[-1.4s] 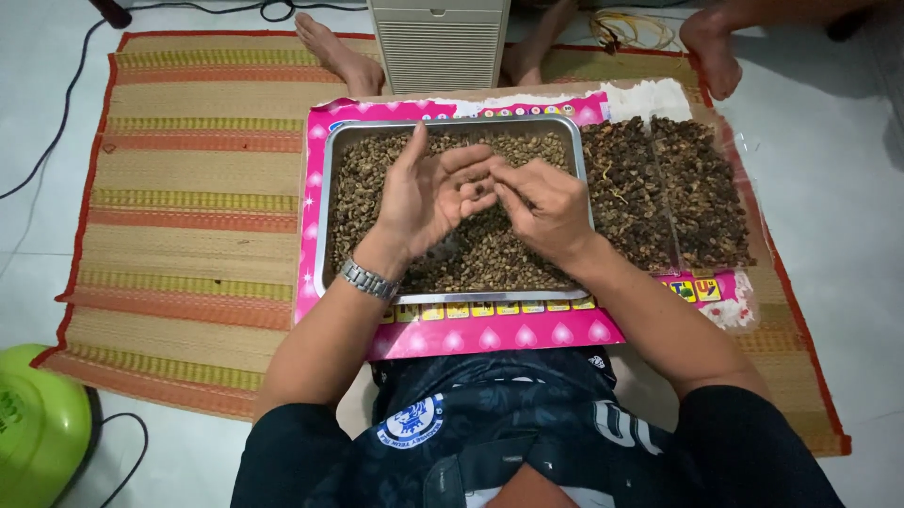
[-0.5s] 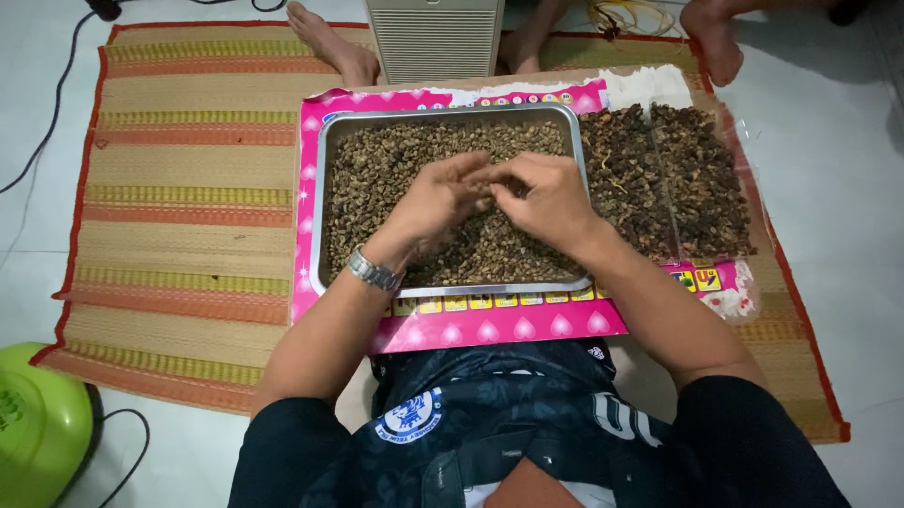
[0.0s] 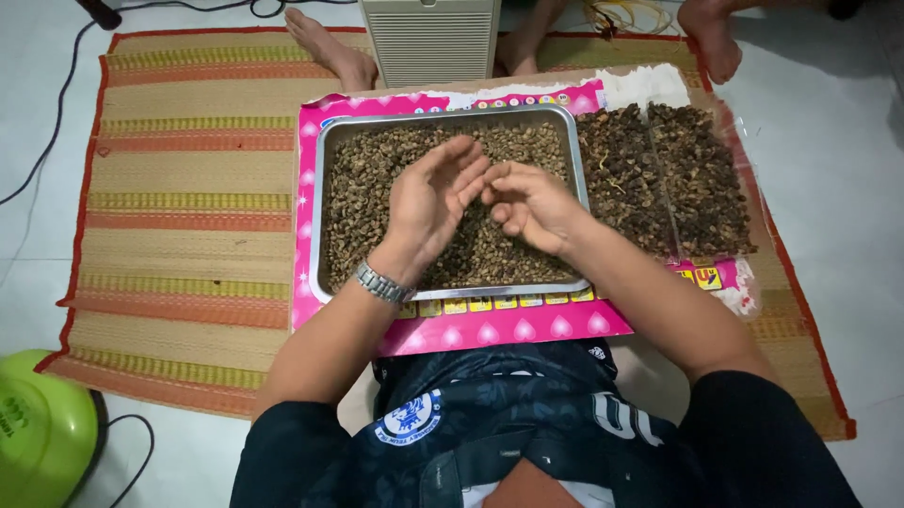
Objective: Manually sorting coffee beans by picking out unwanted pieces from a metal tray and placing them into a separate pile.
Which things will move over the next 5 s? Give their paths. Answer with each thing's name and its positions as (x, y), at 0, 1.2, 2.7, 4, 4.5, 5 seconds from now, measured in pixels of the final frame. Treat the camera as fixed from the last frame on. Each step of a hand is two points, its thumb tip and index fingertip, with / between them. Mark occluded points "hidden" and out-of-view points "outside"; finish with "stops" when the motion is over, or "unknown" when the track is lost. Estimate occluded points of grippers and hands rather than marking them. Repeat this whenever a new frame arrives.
left hand: (444, 153)/(463, 136) (445, 212)/(443, 212) (474, 256)/(463, 243) (479, 247)/(473, 225) (455, 209)/(457, 209) (429, 216)/(425, 221)
right hand: (497, 179)/(492, 172) (515, 215)/(527, 204) (513, 220)/(511, 218) (617, 169)/(622, 155) (509, 220)/(512, 213) (511, 179)/(516, 173)

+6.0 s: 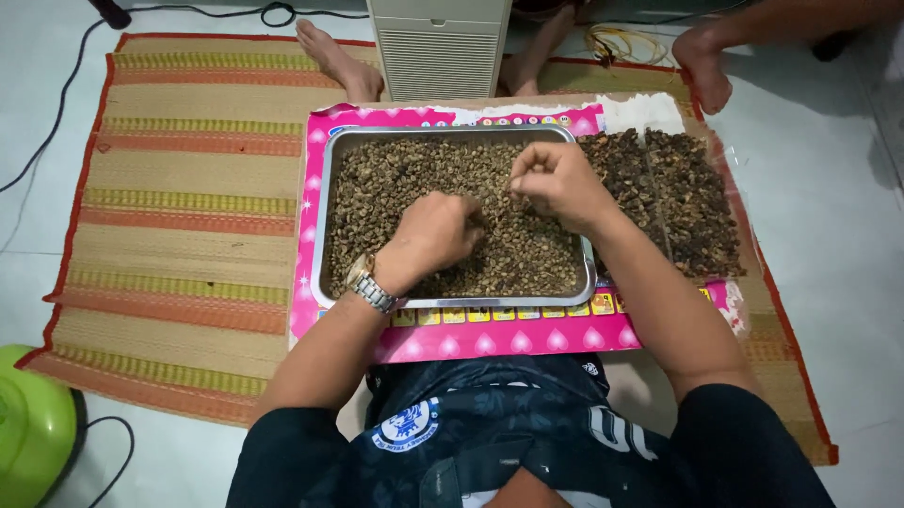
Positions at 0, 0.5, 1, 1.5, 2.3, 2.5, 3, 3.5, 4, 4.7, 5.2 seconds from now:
left hand: (474, 233)/(474, 224) (458, 219)/(451, 216) (468, 223)/(496, 213) (423, 204)/(420, 213) (470, 184)/(465, 186) (477, 178)/(475, 182) (485, 157)/(493, 161) (506, 227)/(498, 220) (508, 200)/(502, 205) (504, 111)/(521, 118) (502, 219)/(515, 215)
right hand: (513, 183)/(512, 176) (542, 204)/(544, 200) (518, 194)/(506, 179) (501, 228)/(500, 223) (545, 175)/(541, 168) (539, 177)/(536, 173) (535, 183)/(538, 181) (531, 158)/(535, 162) (547, 147)/(539, 151) (553, 140)/(540, 163) (659, 159)/(647, 146)

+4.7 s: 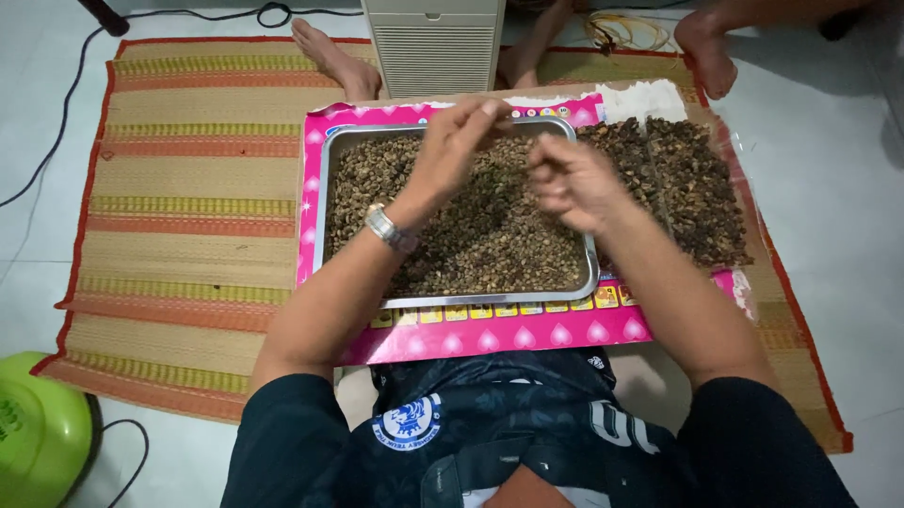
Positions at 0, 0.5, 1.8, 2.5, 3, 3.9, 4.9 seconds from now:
left hand: (494, 104)/(513, 111) (497, 213)/(511, 209) (465, 260)/(466, 244) (437, 175)/(447, 178) (440, 186)/(449, 195) (427, 191)/(438, 183) (432, 188)/(437, 181)
right hand: (547, 132)/(535, 156) (655, 148)/(643, 135) (502, 219)/(503, 215) (507, 181)/(507, 180) (515, 168)/(509, 159) (499, 153)/(505, 154) (488, 207)/(482, 201)

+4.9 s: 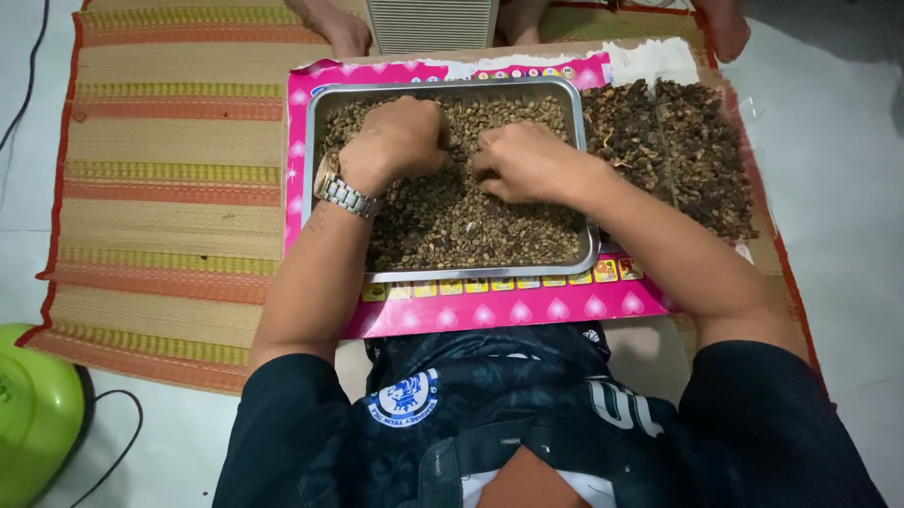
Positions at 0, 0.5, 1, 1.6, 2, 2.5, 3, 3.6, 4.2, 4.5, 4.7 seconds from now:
left hand: (429, 160)/(435, 153) (448, 163)/(446, 159) (468, 194)/(470, 182) (458, 174)/(459, 178) (466, 180)/(459, 178) (468, 168)/(470, 167) (468, 164)/(467, 163) (484, 219)/(478, 209) (454, 195)/(455, 194) (458, 180)/(454, 183) (475, 179)/(473, 178)
right hand: (488, 181)/(483, 174) (557, 130)/(555, 127) (542, 191)/(534, 173) (517, 191)/(524, 185) (514, 178)/(514, 173) (544, 105)/(536, 106) (530, 136)/(522, 125) (556, 166)/(544, 157) (512, 257)/(505, 236) (503, 193)/(505, 193) (518, 149)/(518, 146)

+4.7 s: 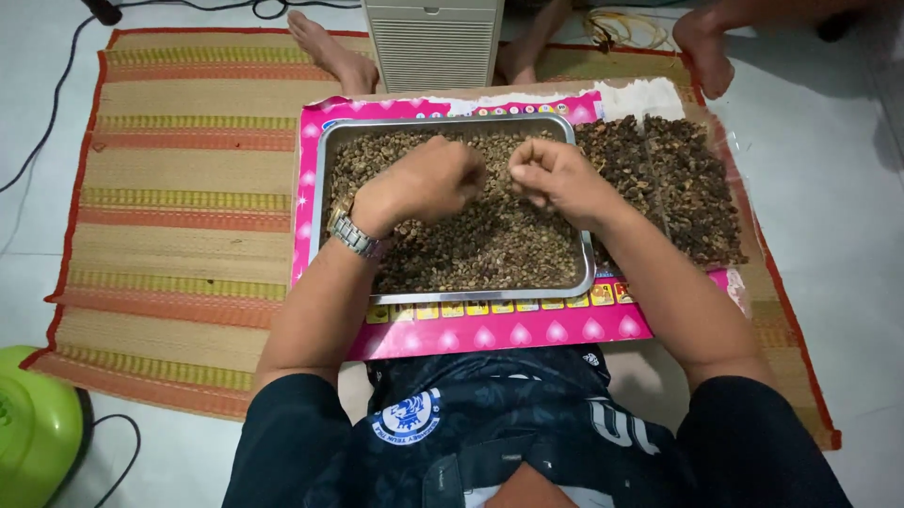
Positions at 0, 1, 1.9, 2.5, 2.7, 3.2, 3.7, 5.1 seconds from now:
left hand: (472, 196)/(471, 195) (497, 258)/(487, 233) (449, 210)/(447, 204) (461, 199)/(448, 204) (461, 200)/(449, 199) (459, 208)/(446, 197) (506, 249)/(505, 224) (482, 93)/(521, 134)
right hand: (513, 168)/(513, 166) (607, 152)/(609, 144) (501, 194)/(494, 183) (526, 153)/(507, 137) (511, 175)/(505, 141) (510, 176)/(478, 137) (604, 163)/(593, 134) (516, 157)/(509, 146)

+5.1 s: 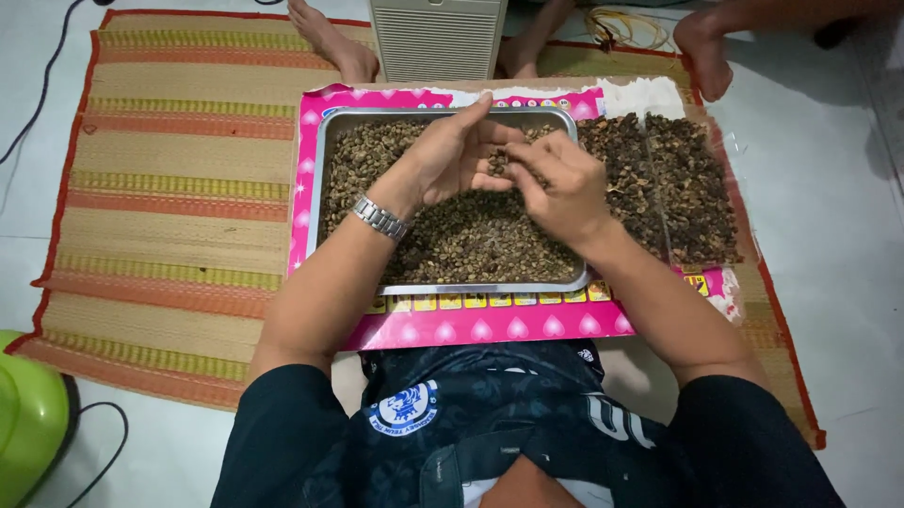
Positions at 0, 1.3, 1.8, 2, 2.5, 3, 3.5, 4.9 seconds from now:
left hand: (486, 95)/(523, 137) (498, 143)/(513, 128) (515, 147)/(544, 107) (505, 112)/(509, 79) (480, 257)/(480, 257) (446, 193)/(443, 197) (467, 214)/(465, 213) (447, 160)/(449, 158)
right hand: (517, 159)/(511, 148) (525, 158)/(529, 152) (533, 158)/(530, 155) (563, 130)/(553, 120) (602, 144)/(593, 129) (505, 184)/(500, 179) (520, 152)/(526, 158) (603, 143)/(600, 126)

